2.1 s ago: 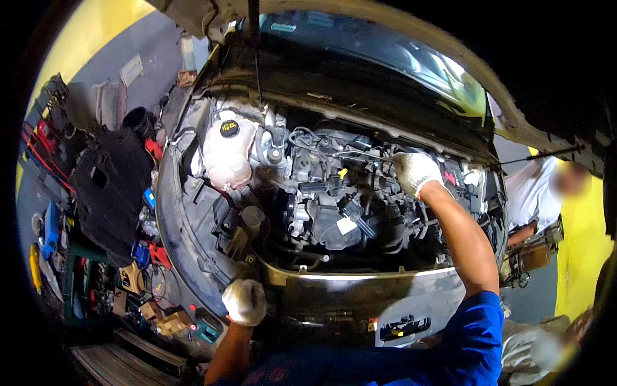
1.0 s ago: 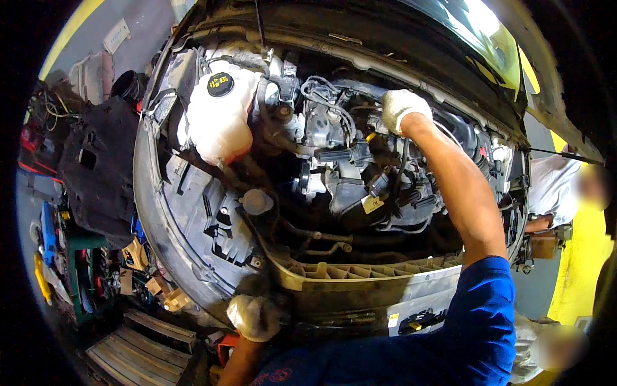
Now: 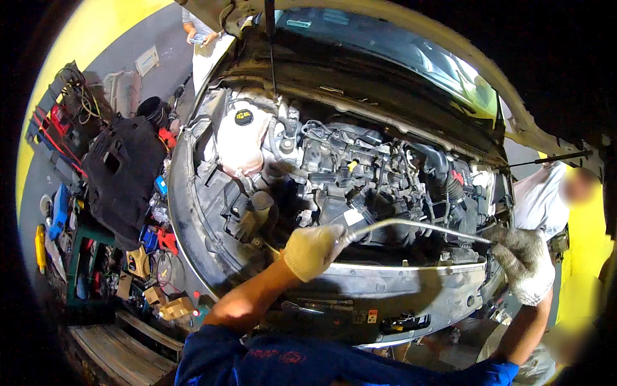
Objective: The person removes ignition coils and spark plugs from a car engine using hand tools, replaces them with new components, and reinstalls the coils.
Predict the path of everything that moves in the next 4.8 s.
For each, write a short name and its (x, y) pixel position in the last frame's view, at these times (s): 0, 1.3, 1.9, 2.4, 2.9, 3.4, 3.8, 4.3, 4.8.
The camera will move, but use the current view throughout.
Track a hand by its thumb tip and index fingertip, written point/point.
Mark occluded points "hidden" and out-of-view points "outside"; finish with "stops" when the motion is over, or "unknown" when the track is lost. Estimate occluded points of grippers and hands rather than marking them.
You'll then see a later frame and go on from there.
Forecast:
flexible magnetic pickup tool with red handle: (415, 223) (386, 143) (442, 202) (428, 155) (408, 160) (408, 154) (415, 147) (464, 196) (461, 183)
bunch of spark plugs: (341, 241) (254, 261) (347, 218) (301, 242) (261, 261) (262, 251) (258, 251) (319, 229) (291, 244)
left hand: (340, 242)/(339, 232) (246, 243)/(252, 243) (348, 227)/(358, 205) (285, 254)/(289, 255) (257, 244)/(263, 245) (261, 247)/(265, 247) (267, 256)/(271, 251) (331, 238)/(335, 226) (321, 276)/(325, 276)
right hand: (500, 247)/(495, 238) (395, 151)/(398, 155) (510, 232)/(504, 224) (483, 176)/(478, 176) (425, 171)/(424, 174) (408, 175)/(409, 176) (431, 162)/(432, 165) (523, 233)/(517, 228) (511, 206)/(505, 208)

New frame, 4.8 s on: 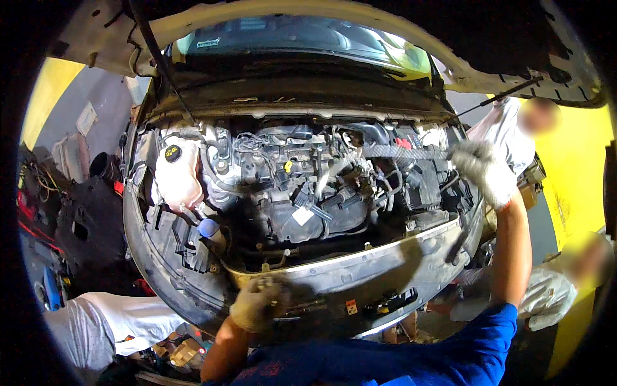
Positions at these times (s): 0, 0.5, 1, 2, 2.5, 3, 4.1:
flexible magnetic pickup tool with red handle: (390, 152) (360, 138) (360, 143) (403, 161) (430, 174) (405, 208) (421, 257)
bunch of spark plugs: (243, 260) (225, 278) (226, 275) (228, 277) (240, 270) (239, 307) (334, 319)
left hand: (277, 284)/(284, 282) (228, 277)/(234, 274) (234, 279)/(240, 279) (233, 281)/(238, 270) (231, 266)/(246, 255) (211, 294)/(244, 282) (343, 323)/(346, 306)
right hand: (455, 158)/(451, 161) (377, 147)/(378, 152) (362, 156)/(363, 157) (383, 137)/(387, 139) (472, 209)/(466, 214) (420, 247)/(417, 247) (359, 335)/(367, 316)

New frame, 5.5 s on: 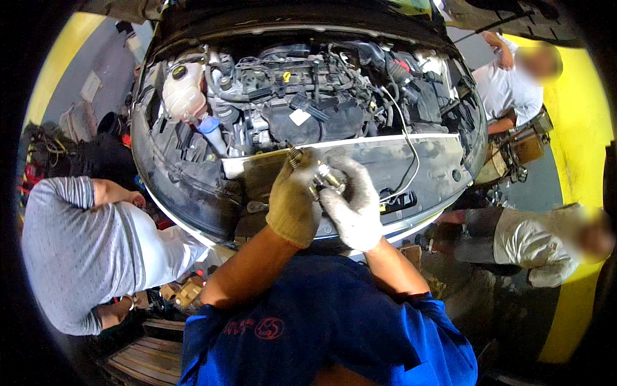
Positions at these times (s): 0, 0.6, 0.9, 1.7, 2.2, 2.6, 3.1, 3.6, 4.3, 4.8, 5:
bunch of spark plugs: (322, 176) (354, 190) (394, 187) hidden hidden hidden (454, 170) (445, 167) stops
spark plug socket with extension bar: (287, 192) (287, 192) (287, 192) (287, 192) (287, 192) (287, 192) (287, 192) (287, 192) (287, 192) (291, 198) (301, 203)
left hand: (329, 175)/(330, 168) (344, 194)/(352, 183) (368, 200)/(365, 185) (231, 197)/(230, 187) (224, 201)/(226, 192) (250, 211)/(244, 199) (275, 212)/(263, 204) (268, 213)/(258, 205) (273, 213)/(261, 203) (277, 212)/(267, 204) (293, 217)/(285, 208)
right hand: (324, 196)/(330, 162) (343, 198)/(352, 184) (387, 190)/(388, 187) (442, 173)/(457, 168) (441, 169)/(456, 169) (444, 168)/(456, 169) (450, 170)/(462, 173) (365, 184)/(373, 174) (323, 199)/(327, 188) (311, 207)/(316, 192) (314, 214)/(316, 196)

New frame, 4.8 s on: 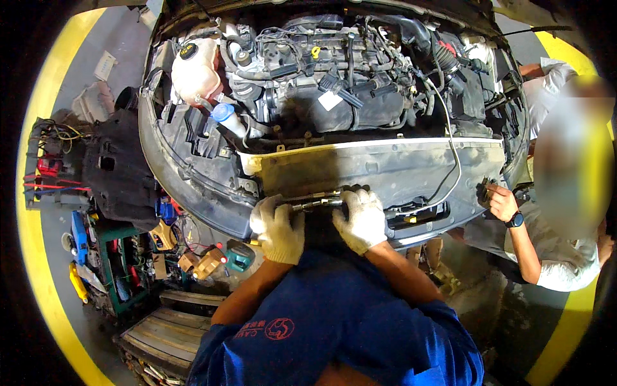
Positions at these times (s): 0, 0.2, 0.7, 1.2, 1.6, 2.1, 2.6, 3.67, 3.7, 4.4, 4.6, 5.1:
spark plug socket with extension bar: (316, 202) (327, 210) (329, 208) (331, 205) (333, 203) (395, 37) (381, 36) hidden hidden hidden hidden hidden
left hand: (300, 216)/(289, 207) (316, 226)/(309, 217) (349, 224)/(352, 214) (349, 227)/(357, 215) (326, 207)/(326, 185) (262, 156)/(254, 142) (266, 156)/(256, 146) (263, 159)/(259, 147) (263, 159)/(260, 147) (258, 150)/(253, 141) (250, 155)/(247, 143) (288, 215)/(284, 203)
right hand: (338, 213)/(345, 197) (340, 218)/(344, 199) (348, 215)/(341, 200) (344, 216)/(343, 199) (358, 211)/(346, 199) (400, 36)/(402, 35) (380, 41)/(386, 38) (379, 43)/(380, 42) (379, 44)/(381, 43) (382, 39)/(385, 35) (394, 66)/(394, 54) (328, 202)/(327, 196)

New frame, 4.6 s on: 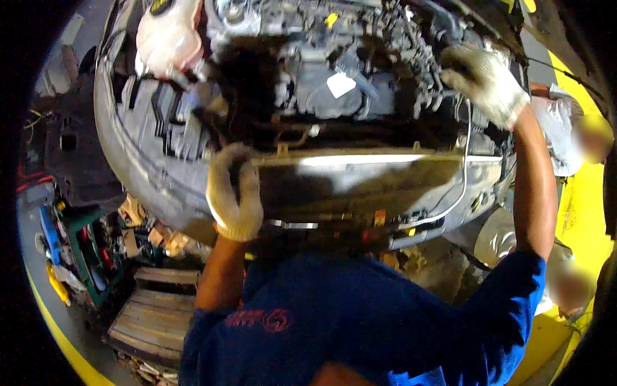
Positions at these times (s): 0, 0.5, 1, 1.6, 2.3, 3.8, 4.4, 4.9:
chrome ratchet wrench: (294, 225) (294, 225) (307, 224) (490, 38) (414, 8) (413, 2) outside hidden
left hand: (246, 168)/(242, 151) (296, 238)/(293, 230) (296, 236)/(296, 224) (297, 190)/(294, 172) (311, 166)/(303, 148) (317, 157)/(304, 144) stops
right hand: (447, 77)/(447, 60) (340, 221)/(338, 212) (324, 217)/(326, 214) (476, 50)/(475, 50) (416, 6)/(419, 6) (406, 6)/(412, 8) outside/(414, 7) (403, 11)/(411, 12)

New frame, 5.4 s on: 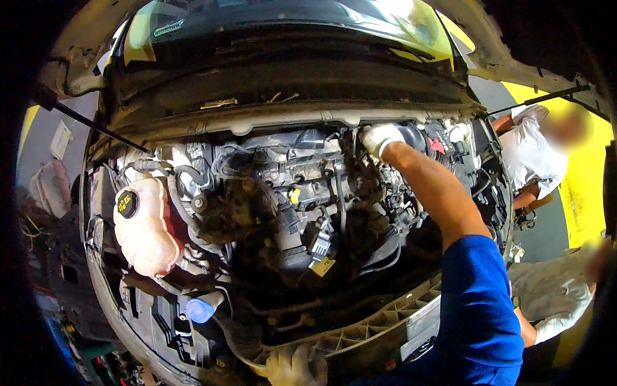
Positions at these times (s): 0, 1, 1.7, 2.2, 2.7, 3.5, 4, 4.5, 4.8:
right hand: (367, 140)/(367, 138) (366, 147)/(363, 144) (363, 150)/(360, 146) (366, 149)/(365, 147) (371, 147)/(369, 144) (370, 147)/(367, 145) (374, 153)/(370, 147) (374, 154)/(372, 151) (368, 147)/(368, 142)

